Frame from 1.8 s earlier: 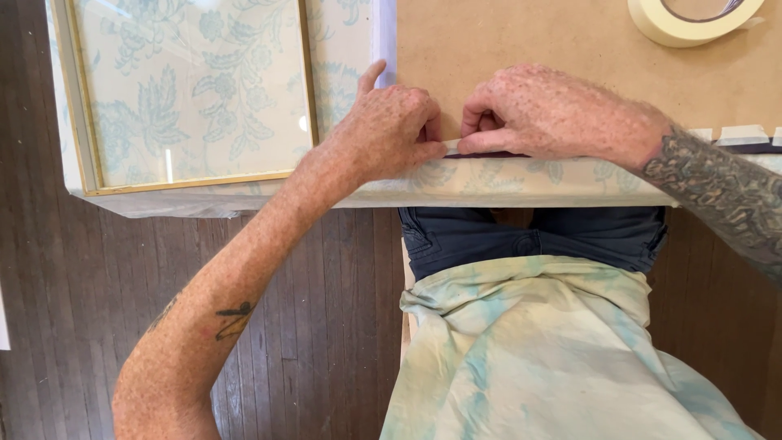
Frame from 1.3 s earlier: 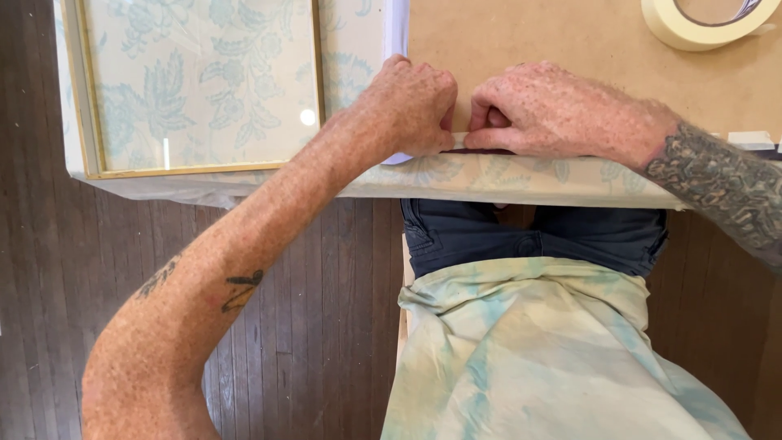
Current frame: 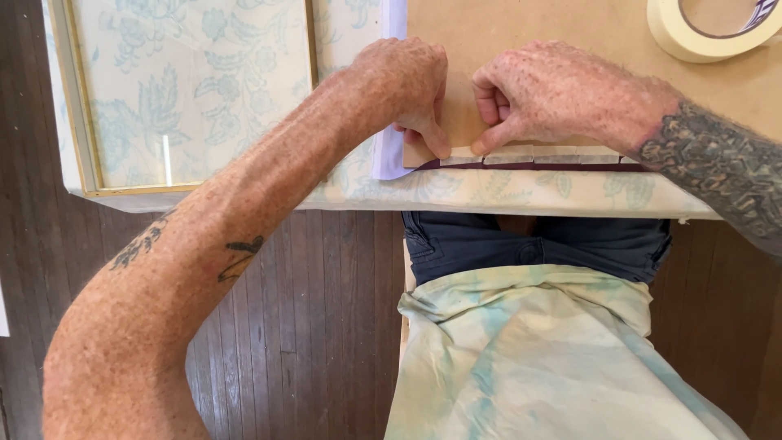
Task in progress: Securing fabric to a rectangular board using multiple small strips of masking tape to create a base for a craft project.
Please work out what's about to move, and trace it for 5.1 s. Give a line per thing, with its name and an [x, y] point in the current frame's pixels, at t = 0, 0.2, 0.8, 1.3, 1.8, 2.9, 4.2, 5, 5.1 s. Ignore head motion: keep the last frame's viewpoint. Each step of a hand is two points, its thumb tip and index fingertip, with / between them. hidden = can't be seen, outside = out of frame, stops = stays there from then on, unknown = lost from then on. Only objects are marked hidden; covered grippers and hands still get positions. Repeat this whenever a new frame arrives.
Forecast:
cream masking tape roll: [716, 12] [716, 12] [716, 12] [716, 12] outside outside [627, 53] stops
left hand: [446, 163]/[414, 139] [436, 152]/[428, 137] [431, 131]/[426, 122] [591, 99]/[614, 58] [740, 56]/outside outside [403, 167]/[399, 169] [400, 160]/[401, 167] [397, 161]/[401, 166]
right hand: [478, 156]/[504, 131] [487, 149]/[504, 129] [519, 123]/[511, 122] outside outside outside [453, 159]/[446, 144] [427, 159]/[440, 159] [426, 160]/[439, 159]

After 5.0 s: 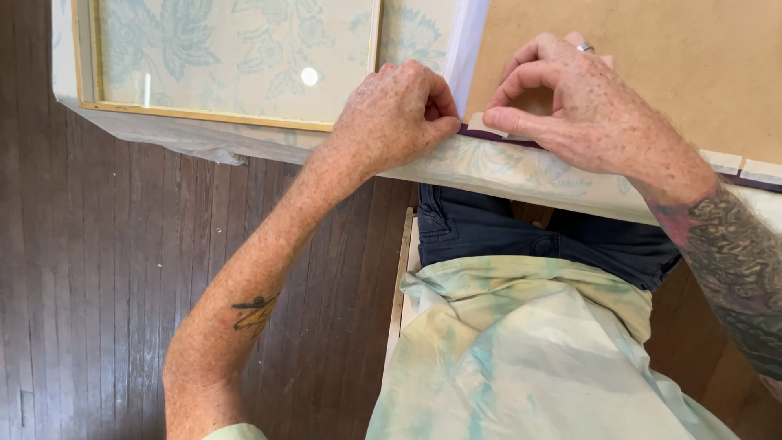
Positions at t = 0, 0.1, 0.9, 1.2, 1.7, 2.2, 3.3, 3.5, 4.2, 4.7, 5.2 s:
left hand: [450, 120]/[448, 129] [447, 120]/[448, 128] [445, 120]/[448, 126] [447, 119]/[446, 126] [447, 121]/[447, 127] [446, 121]/[447, 127] [471, 123]/[464, 125] [473, 126]/[467, 126] [463, 118]/[458, 122] [468, 114]/[451, 110] [456, 112]/[456, 108]
right hand: [488, 121]/[498, 124] [484, 123]/[496, 125] [479, 125]/[493, 124] [475, 126]/[487, 119] [464, 127]/[487, 117] [482, 131]/[504, 84] [512, 130]/[499, 101] [497, 143]/[497, 127] [501, 114]/[506, 120] [487, 129]/[505, 131] [486, 130]/[507, 124]

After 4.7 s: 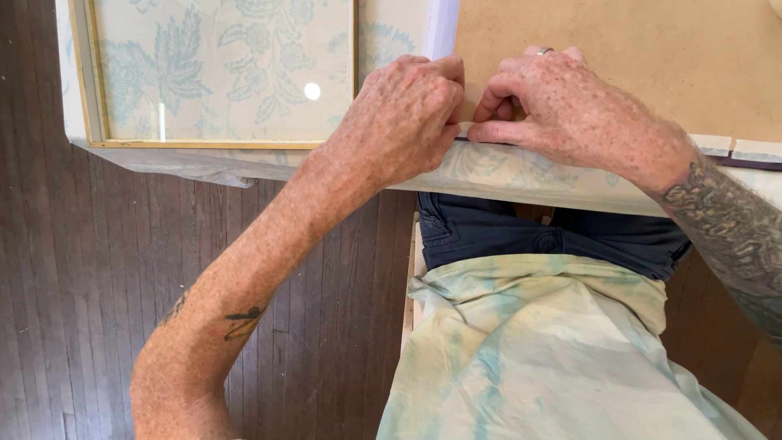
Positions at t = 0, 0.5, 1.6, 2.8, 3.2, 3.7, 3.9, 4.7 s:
fabric-covered brown board: [635, 59] [635, 59] [635, 59] [635, 59] [635, 59] [635, 59] [635, 59] [649, 37]
left hand: [450, 120]/[433, 117] [440, 118]/[440, 115] [449, 137]/[431, 83] [461, 119]/[426, 77] [542, 103]/[532, 77] [604, 168]/[629, 128] [630, 137]/[653, 125] [654, 143]/[671, 143]
right hand: [468, 134]/[488, 133] [469, 134]/[490, 126] [483, 135]/[495, 102] [498, 136]/[512, 113] outside outside outside outside

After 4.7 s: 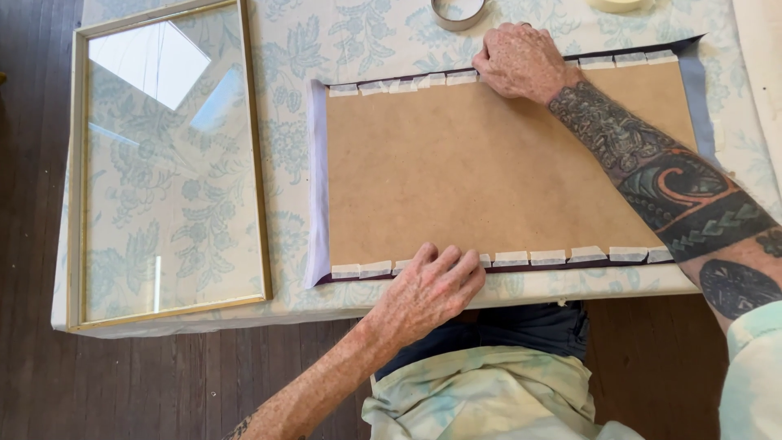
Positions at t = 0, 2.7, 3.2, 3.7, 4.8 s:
fabric-covered brown board: [507, 169] [498, 22] [503, 20] [484, 42] [486, 221]
nearly empty tape roll: [458, 9] [458, 9] [458, 9] [458, 9] [480, 7]
left hand: [458, 268]/[470, 266] outside outside [464, 19]/[461, 36] [383, 248]/[397, 232]
right hand: [484, 55]/[499, 63] outside unknown

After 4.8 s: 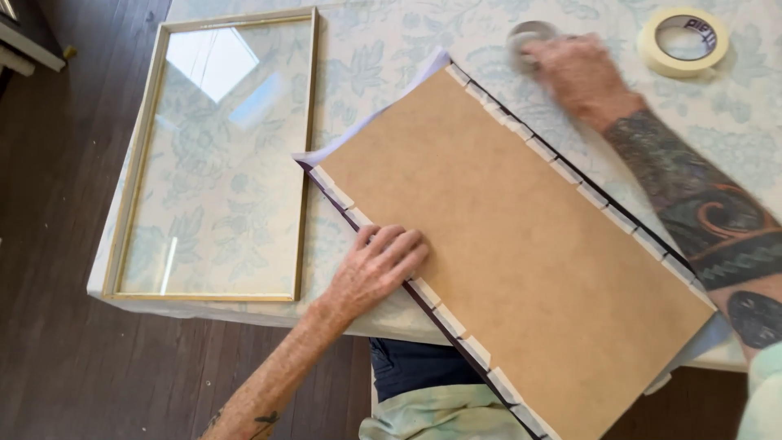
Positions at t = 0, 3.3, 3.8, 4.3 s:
fabric-covered brown board: [507, 251] [484, 210] stops
nearly empty tape roll: [533, 46] [623, 43] hidden hidden
left hand: [407, 258]/[425, 245] [399, 111]/[385, 121] [412, 107]/[395, 122] [398, 245]/[382, 221]
right hand: [535, 70]/[527, 54] [624, 58]/[645, 25] unknown

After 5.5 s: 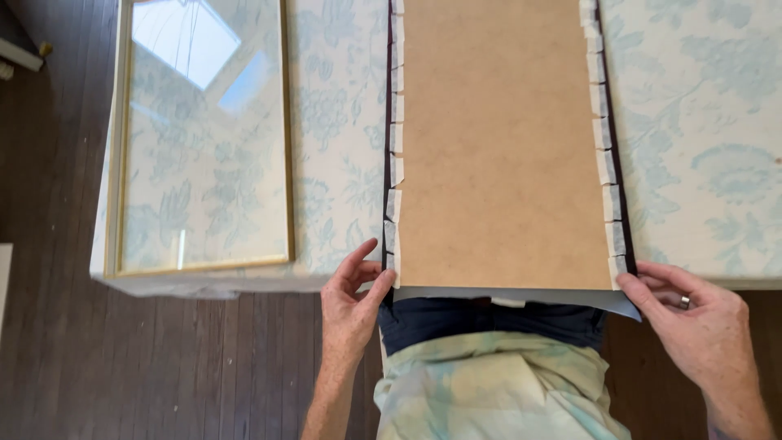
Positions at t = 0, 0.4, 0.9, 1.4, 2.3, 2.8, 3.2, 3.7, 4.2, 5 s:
fabric-covered brown board: [501, 128] [516, 107] [525, 123] [513, 115] [516, 140] stops
small masking tape strip: [508, 302] [508, 302] [508, 302] [508, 302] [508, 302] [508, 302] [521, 264] [523, 260] [523, 259] [515, 227]
left hand: [390, 271]/[378, 242] [411, 243]/[397, 216] [433, 244]/[407, 208] [450, 265]/[428, 220] [422, 187]/[425, 141] [459, 257]/[455, 253] [501, 252]/[500, 246] [488, 246]/[499, 249] [489, 247]/[499, 248] [495, 231]/[500, 235]
right hand: [622, 281]/[634, 267] [627, 248]/[639, 231] [631, 259]/[657, 217] [580, 257]/[587, 220] [505, 192]/[478, 165] [538, 273]/[536, 252] [540, 263]/[540, 255] [538, 253]/[535, 245] [538, 257]/[535, 245] [526, 225]/[531, 226]

